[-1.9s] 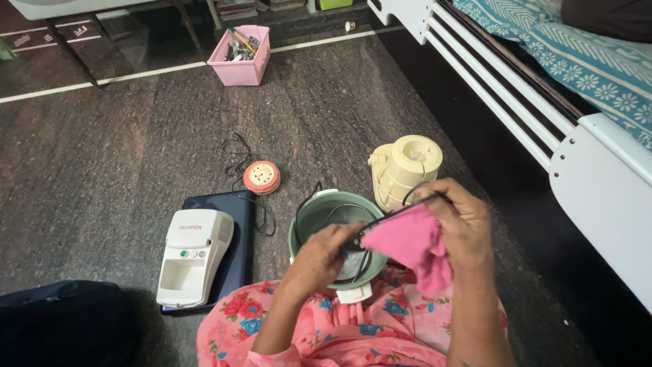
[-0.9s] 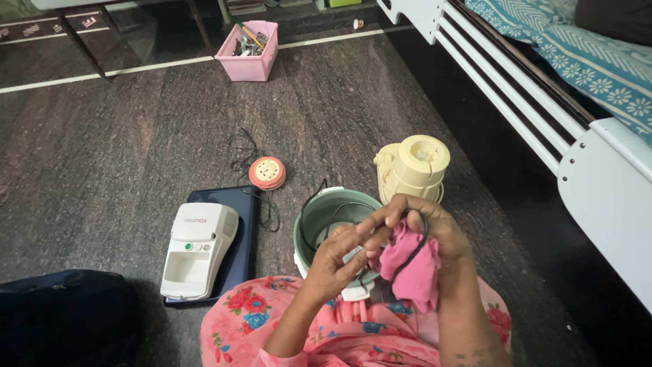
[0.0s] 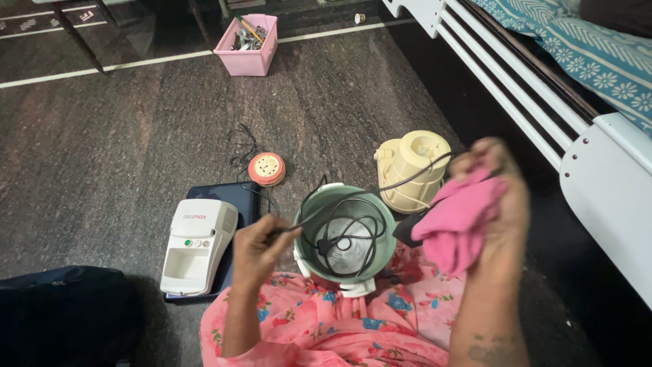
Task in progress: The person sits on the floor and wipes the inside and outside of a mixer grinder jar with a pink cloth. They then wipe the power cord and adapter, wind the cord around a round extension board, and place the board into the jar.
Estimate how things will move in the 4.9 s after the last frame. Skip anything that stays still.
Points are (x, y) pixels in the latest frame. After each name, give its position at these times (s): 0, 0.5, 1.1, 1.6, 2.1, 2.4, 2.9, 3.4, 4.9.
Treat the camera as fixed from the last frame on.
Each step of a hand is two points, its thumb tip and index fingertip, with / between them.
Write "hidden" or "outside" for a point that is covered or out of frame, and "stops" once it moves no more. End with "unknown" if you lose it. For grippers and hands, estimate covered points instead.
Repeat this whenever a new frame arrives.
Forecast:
pink cloth: (458, 219) (564, 180) (443, 200) (372, 199) (411, 183) (348, 206) (332, 222) (341, 220) (442, 250)
black power adapter with cord: (410, 230) (476, 209) (393, 233) (350, 232) (338, 216) (338, 203) hidden hidden (322, 228)
left hand: (295, 230)/(286, 233) (215, 234)/(218, 236) (252, 203)/(255, 189) (369, 251)/(371, 216) (330, 215)/(345, 196) (330, 211)/(356, 207) (331, 228)/(343, 221) (327, 222)/(350, 218) (319, 214)/(322, 207)
right hand: (496, 148)/(478, 155) (650, 104)/(632, 114) (474, 121)/(469, 117) (406, 133)/(407, 126) (445, 121)/(444, 119) (388, 170)/(380, 165) (338, 238)/(342, 216) (343, 235)/(344, 217) (404, 218)/(413, 186)

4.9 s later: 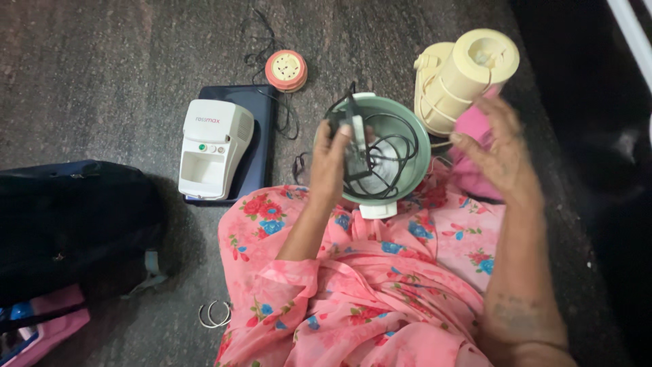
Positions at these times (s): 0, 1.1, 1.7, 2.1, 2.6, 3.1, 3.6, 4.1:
black power adapter with cord: (350, 145) (366, 129) (377, 130) (380, 124) (391, 180) (352, 131) (401, 189) (331, 124)
left hand: (349, 127)/(352, 119) (372, 144)/(362, 116) (377, 149)/(370, 123) (383, 146)/(371, 118) (382, 205)/(394, 169) (354, 154)/(345, 125) (383, 201)/(392, 174) (337, 142)/(322, 117)
right hand: (453, 141)/(472, 101) (381, 169)/(378, 160) (407, 130)/(435, 93) (351, 188)/(351, 181) (414, 148)/(409, 145) (377, 193)/(378, 186) (410, 157)/(410, 150) (373, 194)/(382, 187)

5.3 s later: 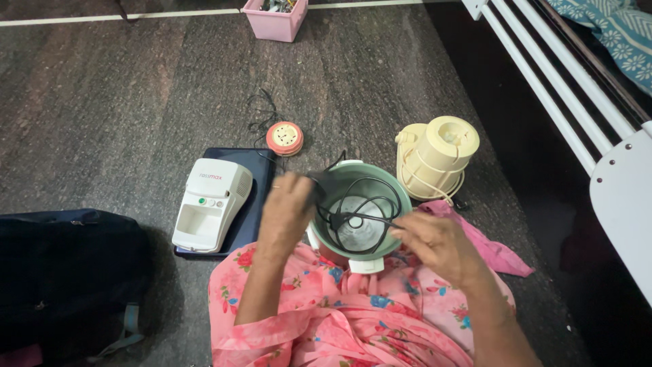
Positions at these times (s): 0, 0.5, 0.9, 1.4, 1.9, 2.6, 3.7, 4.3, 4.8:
black power adapter with cord: (318, 190) (357, 212) (295, 172) (386, 237) (342, 184) (369, 203) (345, 197) (346, 196) (358, 200)
left hand: (313, 209)/(309, 186) (352, 232)/(343, 204) (303, 188)/(290, 171) (374, 255)/(369, 223) (348, 199)/(328, 182) (368, 226)/(377, 210) (320, 189)/(345, 181) (317, 188)/(361, 188) (332, 200)/(372, 195)
right hand: (397, 234)/(398, 225) (380, 209)/(374, 213) (380, 252)/(382, 246) (388, 192)/(381, 195) (376, 222)/(370, 206) (383, 218)/(388, 213) (375, 219)/(372, 199) (393, 213)/(398, 206) (394, 211)/(396, 206)

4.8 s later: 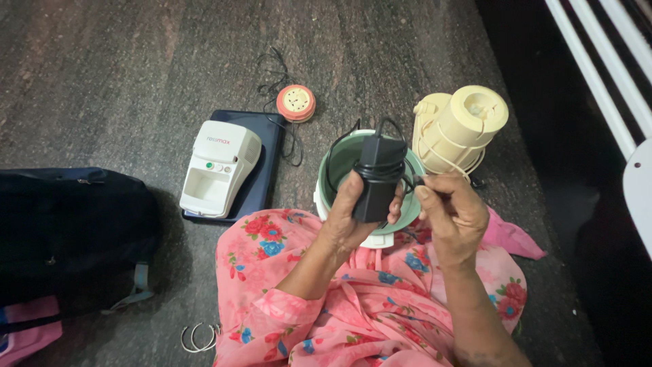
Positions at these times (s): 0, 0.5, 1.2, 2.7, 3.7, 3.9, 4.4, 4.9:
black power adapter with cord: (379, 176) (385, 187) (381, 188) (385, 207) (388, 181) (386, 184) (341, 171) (367, 176)
left hand: (351, 174)/(394, 171) (366, 173)/(382, 156) (378, 188)/(371, 154) (379, 183)/(385, 181) (389, 195)/(378, 154) (392, 194)/(372, 148) (344, 184)/(332, 159) (355, 186)/(351, 170)
right hand: (418, 190)/(421, 185) (407, 186)/(408, 180) (395, 182)/(400, 183) (397, 181)/(404, 173) (393, 187)/(403, 183) (388, 186)/(396, 180) (329, 206)/(340, 169) (368, 195)/(375, 165)

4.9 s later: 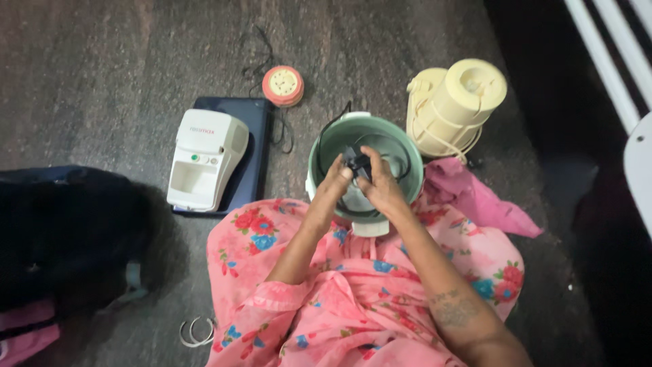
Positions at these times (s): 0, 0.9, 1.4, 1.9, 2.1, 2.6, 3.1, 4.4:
black power adapter with cord: (356, 163) (357, 73) stops
green and brown pot with white handles: (366, 170) (370, 167) (367, 120) (362, 67) (361, 49) (363, 27) (365, 54) (365, 54)
left hand: (344, 173)/(341, 156) (345, 193)/(326, 187) (333, 144)/(326, 146) (331, 141)/(331, 142) (336, 157)/(331, 150) (354, 198)/(355, 187) (356, 203)/(362, 202) (361, 235)/(370, 234)
right hand: (360, 182)/(365, 149) (392, 221)/(388, 201) (383, 175)/(382, 166) (372, 120)/(374, 109) (372, 101)/(376, 89) (375, 85)/(378, 57) (416, 181)/(421, 175) (358, 220)/(348, 215)

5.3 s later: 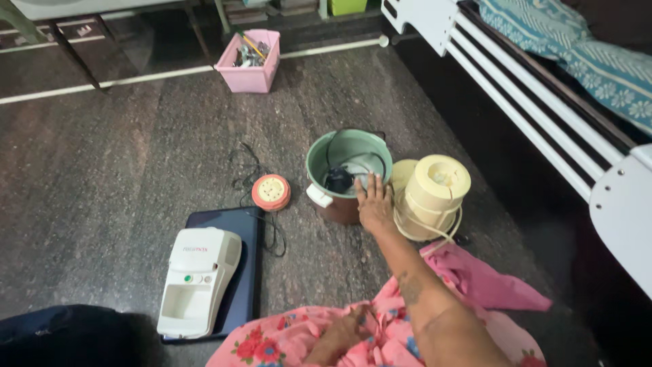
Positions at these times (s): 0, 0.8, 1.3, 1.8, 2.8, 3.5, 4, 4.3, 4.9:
pink cloth: (481, 279) (488, 283) (486, 228) (391, 256) (361, 245) (372, 252) (359, 262) (380, 254) (394, 267)
round orange and cream extension board: (271, 192) (271, 192) (271, 192) (271, 192) (271, 192) (271, 192) (271, 192) (291, 212) (354, 288)
left hand: (376, 329)/(373, 295) (341, 287)/(336, 276) (348, 299)/(344, 284) (362, 289)/(365, 271) (339, 242)/(367, 235) (300, 240)/(292, 236) (286, 234)/(286, 222) (315, 254)/(309, 242) (372, 326)/(373, 323)
right hand: (355, 204)/(355, 174) (444, 283)/(447, 274) (511, 238)/(519, 231) (442, 260)/(427, 249) (357, 260)/(360, 241) (365, 260)/(367, 245) (361, 275)/(358, 260) (381, 263)/(381, 250) (359, 273)/(365, 274)

